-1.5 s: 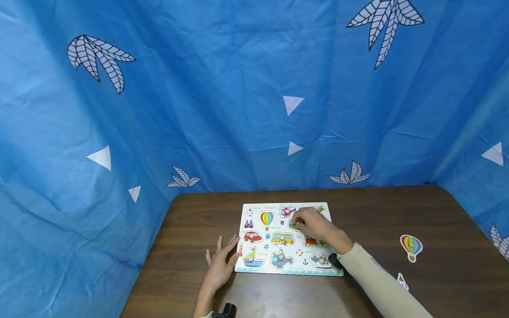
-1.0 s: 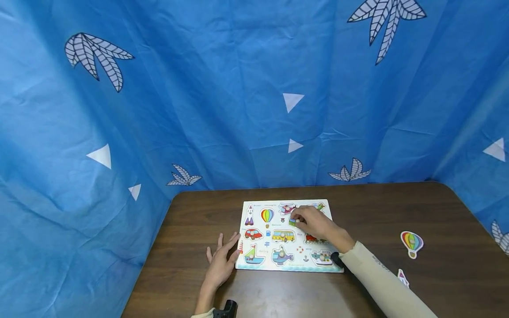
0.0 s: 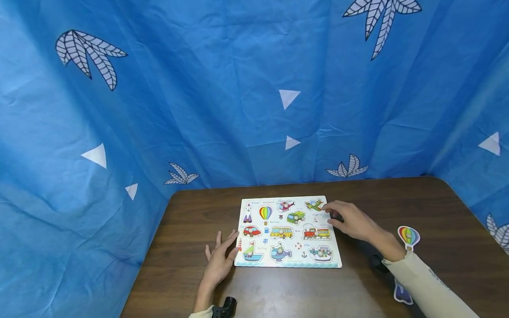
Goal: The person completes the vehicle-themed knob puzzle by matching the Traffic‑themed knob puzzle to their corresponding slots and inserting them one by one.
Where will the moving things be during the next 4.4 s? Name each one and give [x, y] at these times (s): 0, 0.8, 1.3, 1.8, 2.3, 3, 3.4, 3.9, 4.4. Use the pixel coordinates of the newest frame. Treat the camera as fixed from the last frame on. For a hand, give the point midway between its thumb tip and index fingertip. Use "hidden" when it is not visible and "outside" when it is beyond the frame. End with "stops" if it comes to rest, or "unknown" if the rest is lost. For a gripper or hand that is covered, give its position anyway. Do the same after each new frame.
rainbow hot-air balloon puzzle piece: [409, 237] [409, 237] [409, 237] [407, 237] [407, 237] [400, 233] [379, 226] [355, 217] [323, 215]
right hand: [327, 218] [372, 229] [388, 234] [407, 242] [410, 242] [401, 236] [380, 228] [355, 220] [322, 215]

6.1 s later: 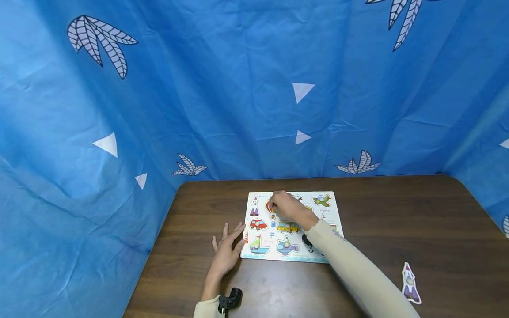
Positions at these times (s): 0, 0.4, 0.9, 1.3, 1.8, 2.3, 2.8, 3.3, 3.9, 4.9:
white and purple rocket puzzle piece: [410, 284] [410, 284] [410, 284] [410, 284] [410, 284] [410, 284] [410, 284] [417, 289] [417, 289] [394, 264]
right hand: [270, 209] [268, 210] [268, 211] [282, 212] [316, 217] [356, 233] [402, 268] [420, 291] [416, 292] [391, 266]

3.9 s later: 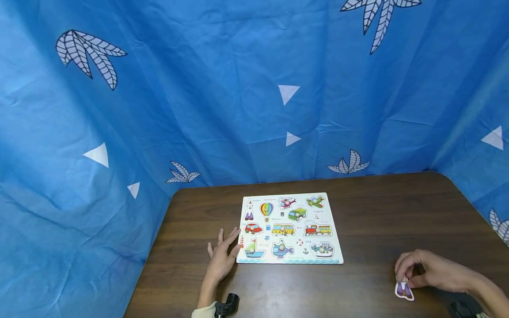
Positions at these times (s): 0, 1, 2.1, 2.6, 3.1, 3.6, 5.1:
white and purple rocket puzzle piece: [403, 283] [381, 260] [305, 219] [276, 215] [258, 215] [251, 211] [249, 210]
right hand: [408, 287] [382, 262] [303, 220] [273, 215] [254, 216] [250, 212] [247, 211]

